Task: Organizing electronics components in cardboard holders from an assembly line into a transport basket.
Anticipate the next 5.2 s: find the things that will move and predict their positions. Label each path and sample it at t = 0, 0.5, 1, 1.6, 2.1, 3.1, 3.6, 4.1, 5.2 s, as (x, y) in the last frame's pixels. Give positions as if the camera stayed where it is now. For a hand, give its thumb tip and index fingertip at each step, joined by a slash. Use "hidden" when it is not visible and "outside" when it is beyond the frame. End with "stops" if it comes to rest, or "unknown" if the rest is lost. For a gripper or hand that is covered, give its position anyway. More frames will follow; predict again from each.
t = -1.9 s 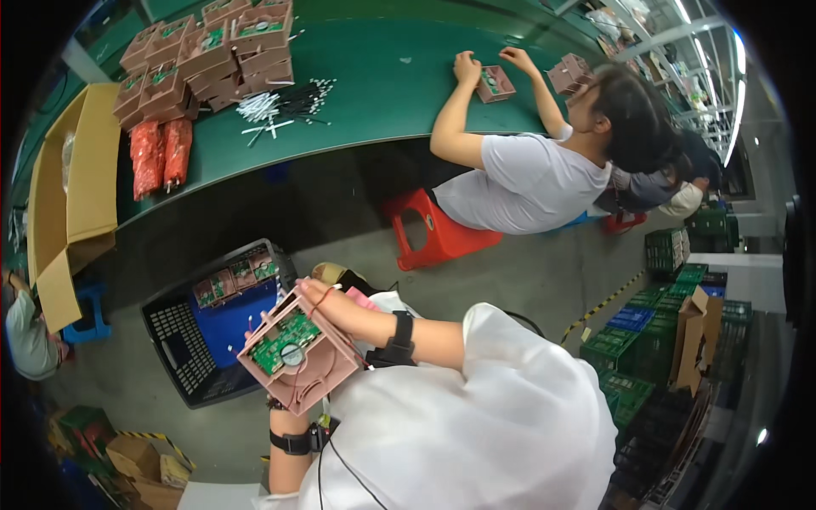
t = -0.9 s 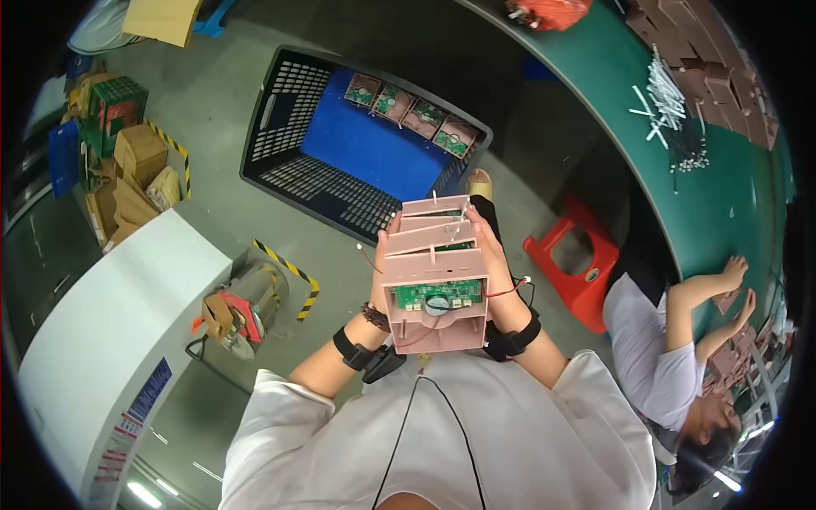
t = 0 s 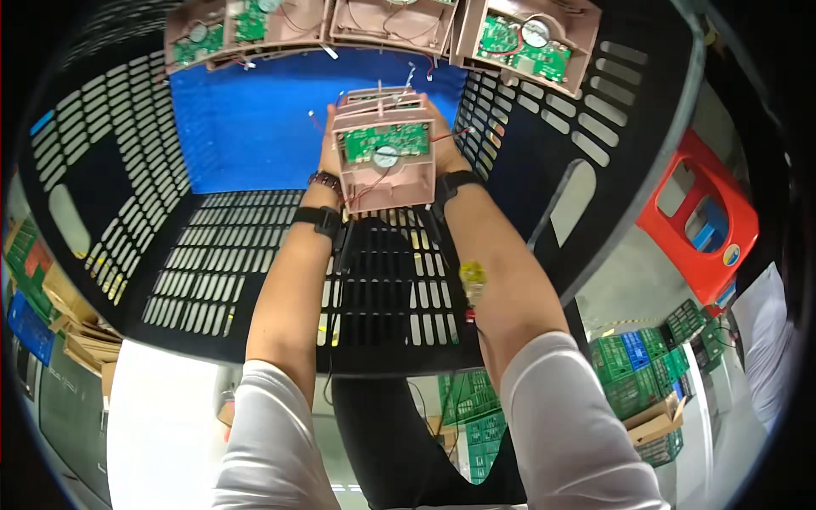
stack of pink housings with circuit boards: (385, 153) (418, 126) (425, 121) (454, 111) stops
left hand: (325, 104)/(357, 98) (375, 85)/(392, 93) (385, 90)/(402, 95) (372, 126)/(398, 124) (197, 337)/(207, 304) unknown
right hand: (421, 95)/(399, 101) (469, 101)/(440, 102) (572, 215)/(570, 179) (562, 186)/(559, 173) (632, 353)/(629, 344) (726, 417)/(728, 402) unknown

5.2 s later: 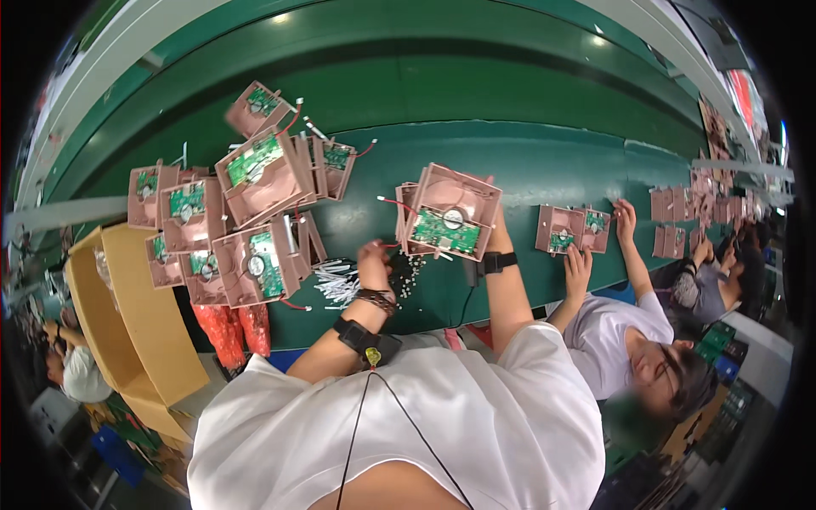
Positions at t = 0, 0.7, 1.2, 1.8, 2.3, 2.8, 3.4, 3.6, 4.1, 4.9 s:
stack of pink housings with circuit boards: (450, 213) (435, 204) (440, 213) (416, 425) (357, 471) (306, 386) (321, 347) (323, 344) (331, 344) (322, 363)
left hand: (377, 243)/(382, 240) (385, 160)/(413, 172) (388, 175)/(419, 180) (360, 428)/(367, 399) (327, 471)/(329, 453) (284, 379)/(291, 367) (308, 332)/(311, 328) (308, 332)/(314, 329) (308, 335)/(318, 331) (321, 413)/(323, 411)
right hand: (491, 176)/(463, 174) (490, 189)/(462, 179) (472, 187)/(450, 175) (411, 409)/(394, 393) (346, 452)/(339, 442) (309, 366)/(306, 356) (324, 335)/(323, 330) (336, 342)/(333, 341) (346, 359)/(345, 359) (336, 413)/(336, 410)

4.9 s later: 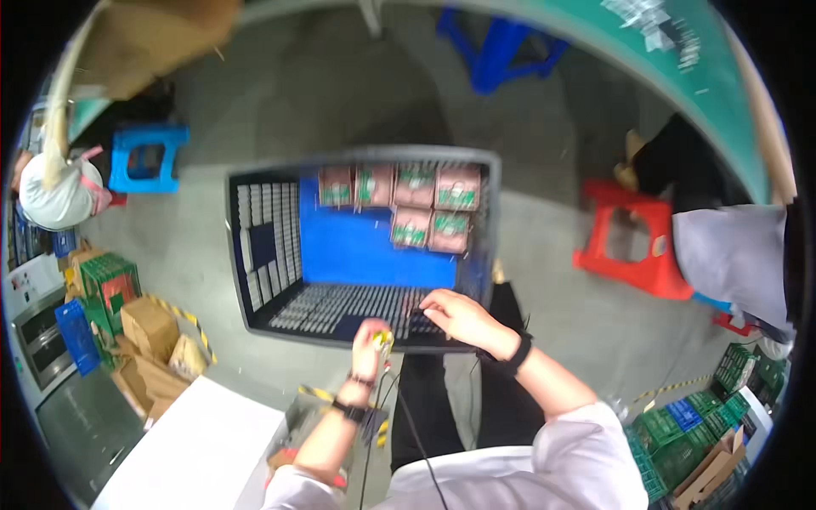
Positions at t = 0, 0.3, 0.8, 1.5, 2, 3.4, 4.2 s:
left hand: (378, 321)/(383, 318) (391, 413)/(399, 411) (697, 336)/(695, 324) (621, 19)/(611, 13) outside outside unknown

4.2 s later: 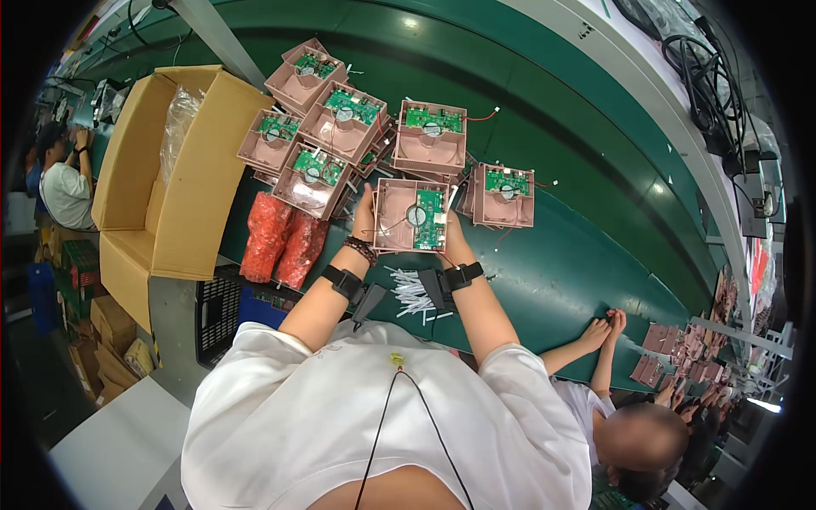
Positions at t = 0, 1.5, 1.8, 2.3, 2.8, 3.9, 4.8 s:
stack of pink housings with circuit boards: (411, 217) (420, 213) (418, 215) (385, 302) (281, 424) (268, 335) (284, 324)
left hand: (367, 181)/(393, 184) (373, 182)/(403, 186) (375, 185)/(403, 188) (338, 264)/(367, 266) (257, 387)/(273, 381) (261, 312)/(273, 315) (271, 300)/(284, 304)
right hand: (442, 196)/(425, 196) (461, 196)/(438, 196) (446, 203)/(430, 200) (420, 286)/(406, 277) (302, 390)/(291, 386) (280, 327)/(280, 322) (297, 326)/(293, 324)

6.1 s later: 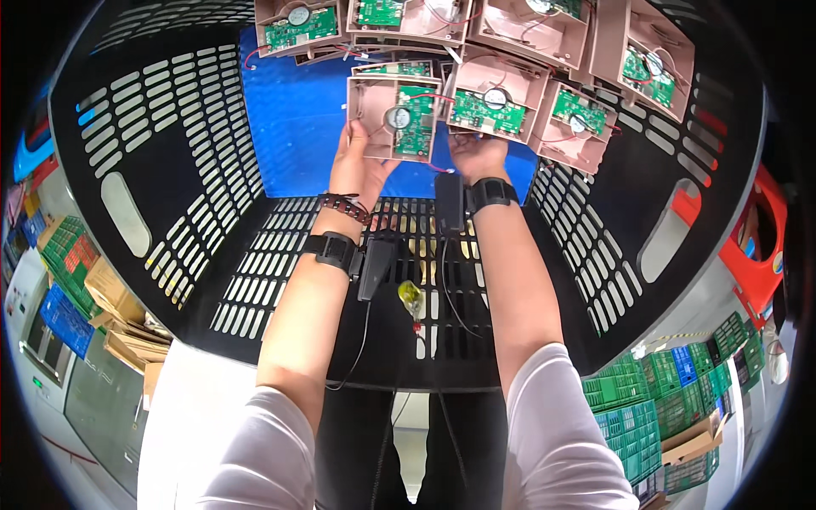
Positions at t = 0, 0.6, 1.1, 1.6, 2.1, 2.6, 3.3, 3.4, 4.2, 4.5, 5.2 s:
stack of pink housings with circuit boards: (394, 117) (384, 103) (395, 96) (412, 118) (412, 118) (412, 118) hidden hidden hidden hidden hidden
left hand: (354, 120)/(372, 111) (327, 105)/(359, 100) (356, 96)/(366, 100) (248, 298)/(259, 277) (374, 421)/(370, 404) unknown
right hand: (500, 121)/(476, 111) (483, 168)/(459, 173) (501, 189)/(483, 188) (586, 498)/(574, 485) outside unknown

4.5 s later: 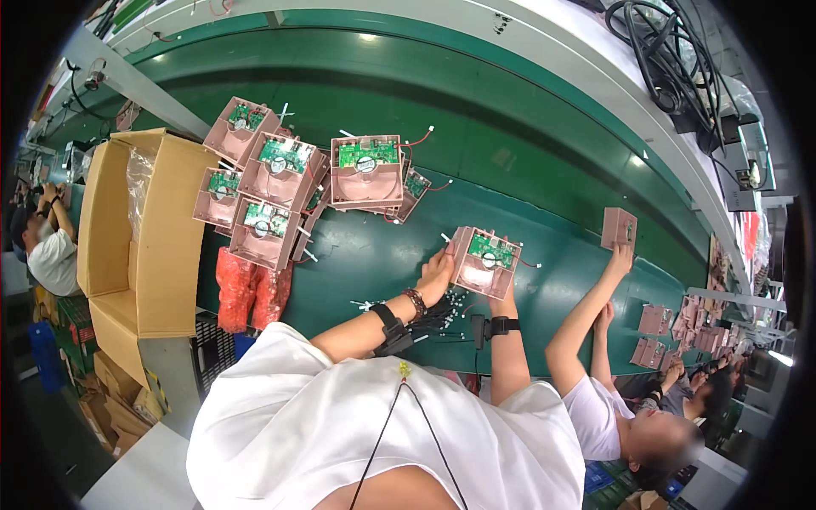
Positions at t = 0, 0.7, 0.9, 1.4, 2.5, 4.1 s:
stack of pink housings with circuit boards: (367, 172) (371, 173) (363, 169) (363, 175) (509, 269) (445, 372)
left hand: (450, 258)/(448, 247) (321, 206)/(332, 190) (323, 208)/(326, 196) (344, 207)/(341, 188) (485, 286)/(470, 246) (389, 321)/(419, 316)
right hand: (517, 255)/(499, 242) (416, 184)/(404, 172) (406, 188)/(403, 170) (384, 190)/(402, 170) (533, 292)/(533, 272) unknown

